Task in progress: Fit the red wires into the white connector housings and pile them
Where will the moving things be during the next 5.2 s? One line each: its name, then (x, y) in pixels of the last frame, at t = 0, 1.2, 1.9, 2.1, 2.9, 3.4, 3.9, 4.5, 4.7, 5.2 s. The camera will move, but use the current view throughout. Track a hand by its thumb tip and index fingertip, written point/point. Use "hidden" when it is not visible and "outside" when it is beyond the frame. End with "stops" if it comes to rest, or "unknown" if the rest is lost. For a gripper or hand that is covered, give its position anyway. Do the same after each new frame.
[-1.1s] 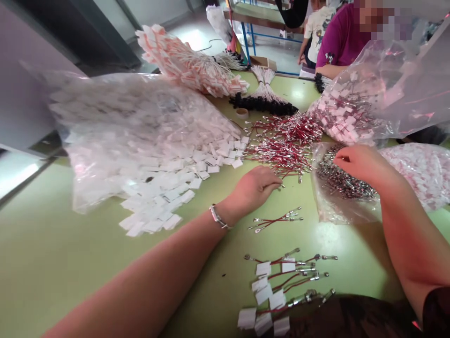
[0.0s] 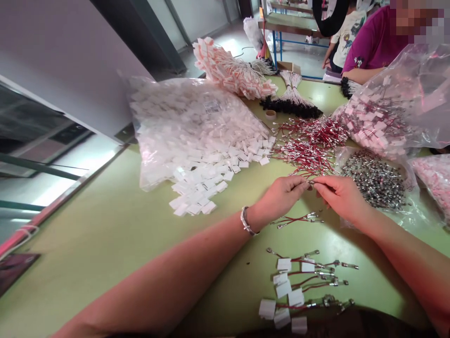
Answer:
red wire with metal terminals: (307, 182) (302, 183) (294, 210) (294, 210) (294, 210) (294, 210) (294, 210) (294, 210) (294, 210) hidden
red wire with metal terminals: hidden hidden (307, 183) (308, 183) (308, 189) (300, 197) (299, 201) (296, 206) (296, 206) hidden
red wire with metal terminals: hidden hidden hidden hidden hidden (309, 185) (308, 194) (313, 185) (312, 186) (307, 186)
left hand: (308, 184)/(307, 195) (307, 180)/(312, 189) (300, 174)/(297, 188) (298, 174)/(300, 189) (307, 191)/(303, 204) (306, 197)/(300, 202) (313, 184)/(309, 201) (304, 181)/(302, 195) (305, 188)/(306, 194) (306, 188)/(304, 201)
right hand: (316, 187)/(310, 192) (323, 189)/(314, 187) (349, 181)/(352, 181) (349, 176)/(353, 181) (313, 189)/(316, 191) (324, 189)/(317, 189) (306, 209)/(306, 214) (345, 174)/(344, 178) (343, 171)/(341, 172) (316, 190)/(310, 193)

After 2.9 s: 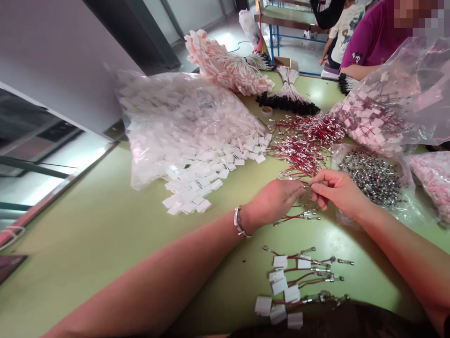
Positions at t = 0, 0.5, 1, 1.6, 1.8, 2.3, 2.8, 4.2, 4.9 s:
red wire with metal terminals: (304, 186) (297, 194) (295, 198) (292, 204) (292, 204) hidden hidden hidden hidden
red wire with metal terminals: hidden (306, 182) (304, 191) (309, 183) (308, 183) (303, 183) (302, 197) (296, 203) hidden
left hand: (303, 189)/(300, 201) (302, 194)/(297, 199) (309, 181)/(305, 198) (300, 178)/(298, 192) (301, 185)/(303, 192) (303, 185)/(300, 198) (301, 199)/(298, 202) (299, 186)/(300, 193) (305, 188)/(303, 199)
right hand: (309, 187)/(312, 189) (321, 186)/(313, 186) (302, 207)/(302, 212) (341, 171)/(341, 175) (340, 168)/(337, 169) (312, 187)/(306, 191) (314, 186)/(314, 193) (346, 174)/(346, 174) (309, 187)/(312, 194)

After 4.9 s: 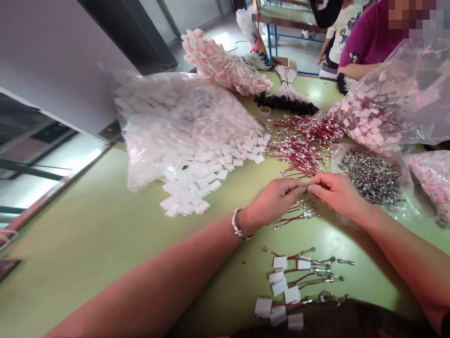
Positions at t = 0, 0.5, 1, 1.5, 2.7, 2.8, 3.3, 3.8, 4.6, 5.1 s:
red wire with metal terminals: (303, 187) (304, 197) hidden hidden hidden hidden hidden hidden hidden hidden
white connector housing: hidden hidden hidden (204, 205) (273, 208) (275, 213) (278, 220) (287, 229) (291, 247) (291, 247)
white connector housing: hidden hidden hidden hidden hidden hidden hidden hidden (189, 210) (234, 202)
left hand: (304, 188)/(302, 199) (301, 198)/(302, 202) (276, 156)/(281, 157) (206, 206)/(205, 207) (277, 216)/(277, 205) (279, 221)/(279, 210) (281, 229)/(282, 218) (293, 240)/(292, 232) (186, 216)/(190, 213) (237, 205)/(235, 202)
right hand: (308, 188)/(312, 194) (310, 199)/(318, 206) (312, 195)/(312, 196) (296, 220)/(296, 224) (299, 212)/(296, 220) (299, 213)/(296, 221) (301, 218)/(304, 231) (297, 231)/(307, 243) (301, 197)/(301, 198) (297, 204)/(296, 205)

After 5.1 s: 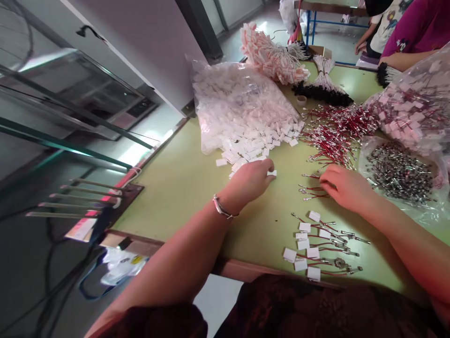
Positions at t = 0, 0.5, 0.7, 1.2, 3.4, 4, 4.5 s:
white connector housing: (272, 173) (281, 171) (285, 178) (304, 180) (302, 218) stops
white connector housing: hidden hidden hidden hidden (293, 176) (303, 179) (304, 185)
left hand: (273, 176)/(271, 174) (279, 174)/(282, 174) (282, 179)/(286, 179) (306, 176)/(308, 176) (303, 181)/(296, 177) (308, 186)/(305, 178) (308, 191)/(306, 185)
right hand: (323, 184)/(322, 186) (324, 186)/(324, 189) (327, 186)/(326, 191) (317, 195)/(324, 207) (326, 183)/(321, 187) (328, 186)/(328, 193) (326, 186)/(328, 192)

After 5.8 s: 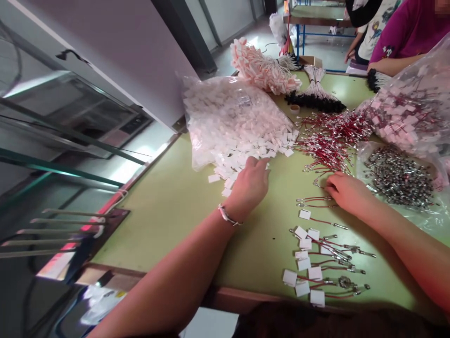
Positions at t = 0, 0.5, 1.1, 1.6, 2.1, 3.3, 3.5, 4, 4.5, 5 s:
white connector housing: (267, 166) (307, 182) (313, 192) (315, 199) (312, 235) stops
white connector housing: hidden hidden hidden hidden (263, 158) (307, 185) (308, 187) (307, 190) (312, 196) (314, 195)
left hand: (268, 171)/(270, 163) (308, 179)/(308, 179) (311, 191)/(310, 188) (316, 199)/(315, 196) (268, 162)/(264, 160) (307, 185)/(309, 181) (307, 184)/(308, 184) (310, 188)/(311, 187) (314, 194)/(313, 194) (318, 195)/(314, 195)
right hand: (328, 187)/(330, 192) (330, 192)/(330, 199) (330, 196)/(332, 206) (323, 201)/(325, 209) (317, 228)/(320, 237) (327, 194)/(328, 200) (330, 192)/(329, 197) (328, 195)/(328, 202) (324, 199)/(323, 206) (327, 197)/(325, 203)

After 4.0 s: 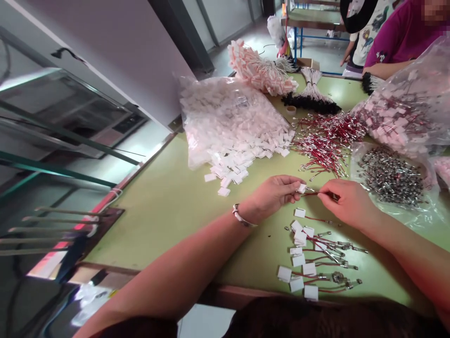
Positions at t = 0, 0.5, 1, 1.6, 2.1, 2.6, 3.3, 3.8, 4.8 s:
white connector housing: (302, 189) (307, 194) (309, 194) (308, 195) (310, 195) (310, 221) (302, 220) (304, 220) (293, 224)
red wire with metal terminals: hidden hidden hidden hidden hidden hidden (296, 226) (288, 260) hidden
left hand: (305, 186)/(306, 186) (309, 192)/(308, 193) (312, 193)/(309, 194) (312, 194)/(307, 193) (313, 196)/(310, 195) (279, 231)/(279, 223) (297, 222)/(298, 226) (279, 251)/(272, 255) (247, 172)/(245, 176)
right hand: (323, 194)/(323, 200) (319, 197)/(318, 205) (321, 195)/(320, 202) (321, 198)/(319, 204) (321, 196)/(320, 203) (320, 219)/(324, 227) (313, 224)/(316, 227) (316, 226)/(318, 230) (323, 200)/(322, 205)

